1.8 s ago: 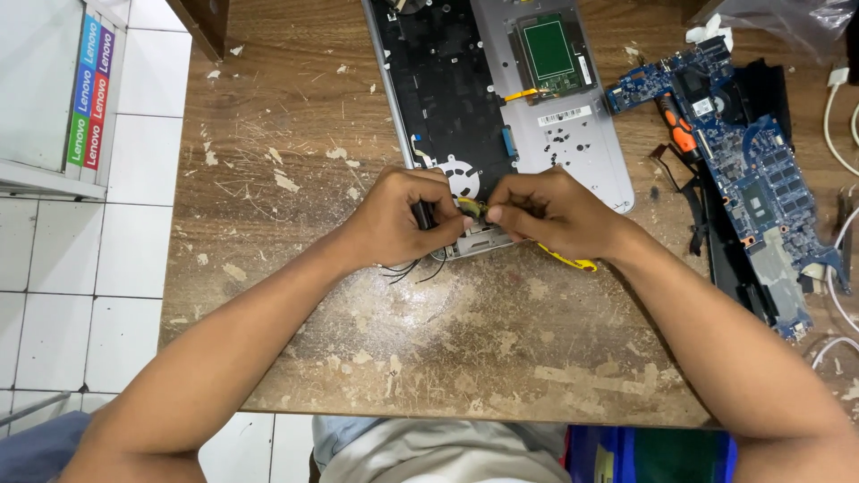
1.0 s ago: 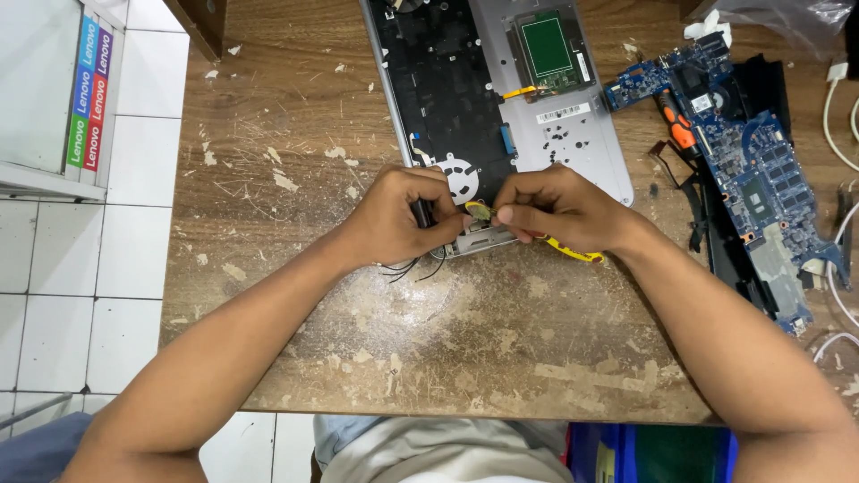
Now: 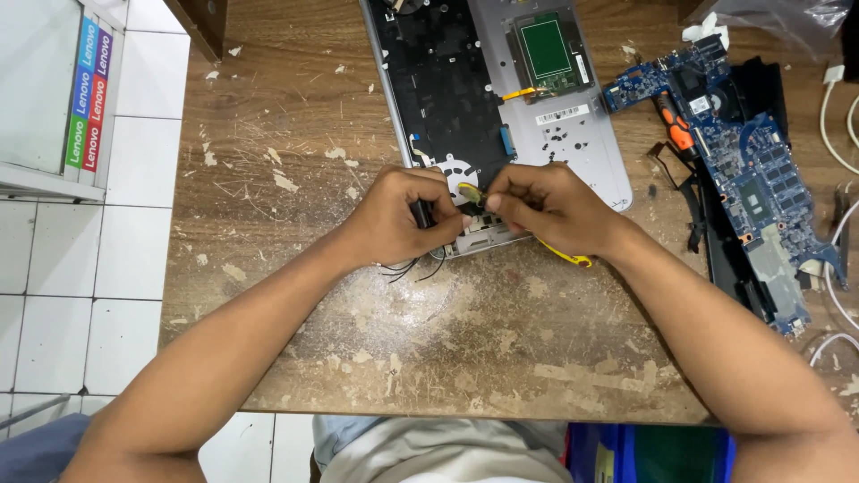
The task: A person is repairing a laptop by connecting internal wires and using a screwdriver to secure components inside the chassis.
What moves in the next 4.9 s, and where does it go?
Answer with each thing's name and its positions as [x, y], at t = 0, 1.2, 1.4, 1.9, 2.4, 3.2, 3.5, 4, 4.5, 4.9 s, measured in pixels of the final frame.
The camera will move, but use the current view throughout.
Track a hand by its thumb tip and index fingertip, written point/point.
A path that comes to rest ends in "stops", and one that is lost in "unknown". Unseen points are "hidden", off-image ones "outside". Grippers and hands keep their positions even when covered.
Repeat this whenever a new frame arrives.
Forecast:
yellow toothbrush: [532, 232] [531, 241] [530, 237] [529, 240] [530, 238] [525, 249] stops
right hand: [492, 206]/[491, 222] [494, 214]/[494, 227] [494, 212]/[493, 226] [497, 231]/[498, 233] [496, 226]/[502, 223] [496, 232]/[500, 235] [500, 228]/[505, 229] [497, 236]/[504, 238] stops

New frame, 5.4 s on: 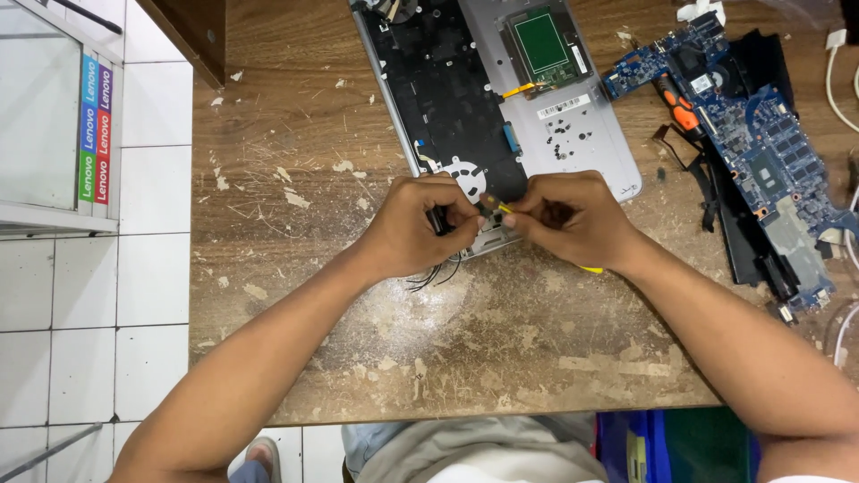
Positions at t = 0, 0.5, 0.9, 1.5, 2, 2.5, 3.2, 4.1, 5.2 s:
yellow toothbrush: [542, 235] [543, 232] [543, 234] [539, 236] [547, 229] [588, 192] [564, 187] [537, 207] [477, 222]
left hand: [478, 227]/[476, 232] [479, 227]/[476, 232] [479, 226]/[476, 231] [479, 227]/[477, 231] [475, 228]/[474, 232] [465, 221]/[435, 236] [433, 224]/[457, 223] [428, 231]/[463, 207] [441, 267]/[491, 171]
right hand: [508, 225]/[515, 227] [509, 222]/[518, 222] [509, 225]/[517, 225] [509, 230]/[516, 232] [519, 207]/[522, 210] [549, 187]/[550, 188] [529, 214]/[535, 221] [499, 222]/[512, 231] [478, 225]/[484, 223]

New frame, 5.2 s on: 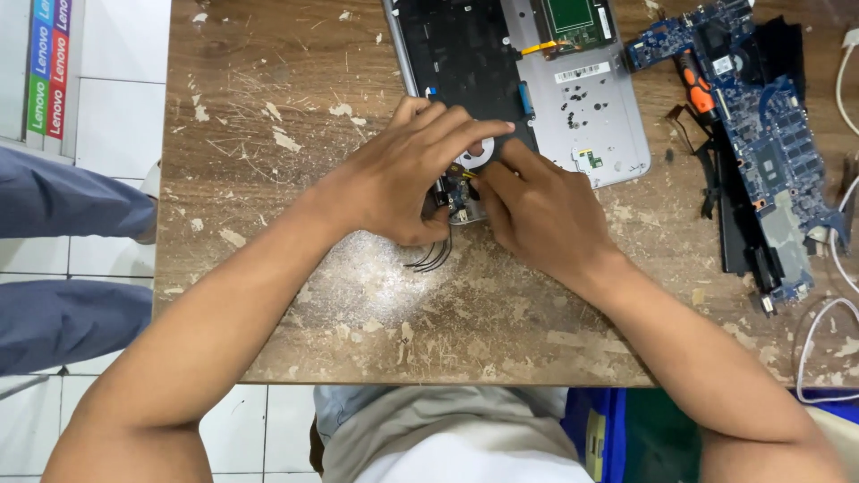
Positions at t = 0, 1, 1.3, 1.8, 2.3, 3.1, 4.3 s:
yellow toothbrush: [483, 184] [523, 186] [538, 173] [574, 171] [608, 155] [619, 150] [594, 193]
small black laptop part with thin wires: [446, 197] [445, 192] [443, 191] [449, 190] [453, 210] [412, 211] hidden
silver laptop chassis: [510, 60] [510, 60] [510, 60] [510, 60] [510, 60] [486, 70] [473, 86]
left hand: [439, 230]/[506, 128] [439, 226]/[505, 121] [443, 221]/[504, 122] [476, 195]/[498, 168] [489, 226]/[485, 198] [457, 211]/[418, 217] [518, 249]/[518, 193]
right hand: [485, 187]/[490, 186] [495, 193]/[502, 195] [499, 183]/[509, 190] [530, 183]/[542, 183] [575, 168]/[582, 163] [613, 157]/[605, 149] [565, 202]/[582, 206]

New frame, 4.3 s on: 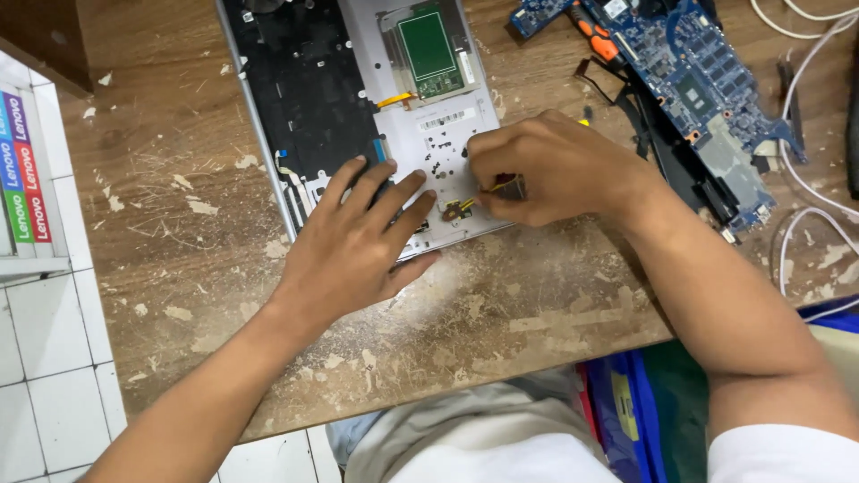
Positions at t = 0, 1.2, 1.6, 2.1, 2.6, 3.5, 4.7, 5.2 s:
yellow toothbrush: [510, 178] [589, 156] stops
orange and black screwdriver: [599, 40] [599, 40] [599, 40] [564, 26] [577, 49] hidden hidden [495, 166]
flat black ribbon cable with rectangular loop: [613, 97] [613, 97] [613, 97] [613, 97] [613, 97] [518, 216] [592, 121] [611, 91]
left hand: [446, 254]/[430, 200] [447, 254]/[452, 202] [444, 255]/[449, 203] [448, 255]/[451, 201] [442, 253]/[445, 200] [445, 255]/[446, 201] [450, 256]/[454, 202] [465, 272]/[490, 225]
right hand: [485, 194]/[503, 194] [637, 95]/[625, 93] [600, 80]/[629, 74] [595, 57]/[578, 24] outside/[615, 23] [507, 177]/[510, 151] [613, 43]/[633, 45] [513, 85]/[499, 94]

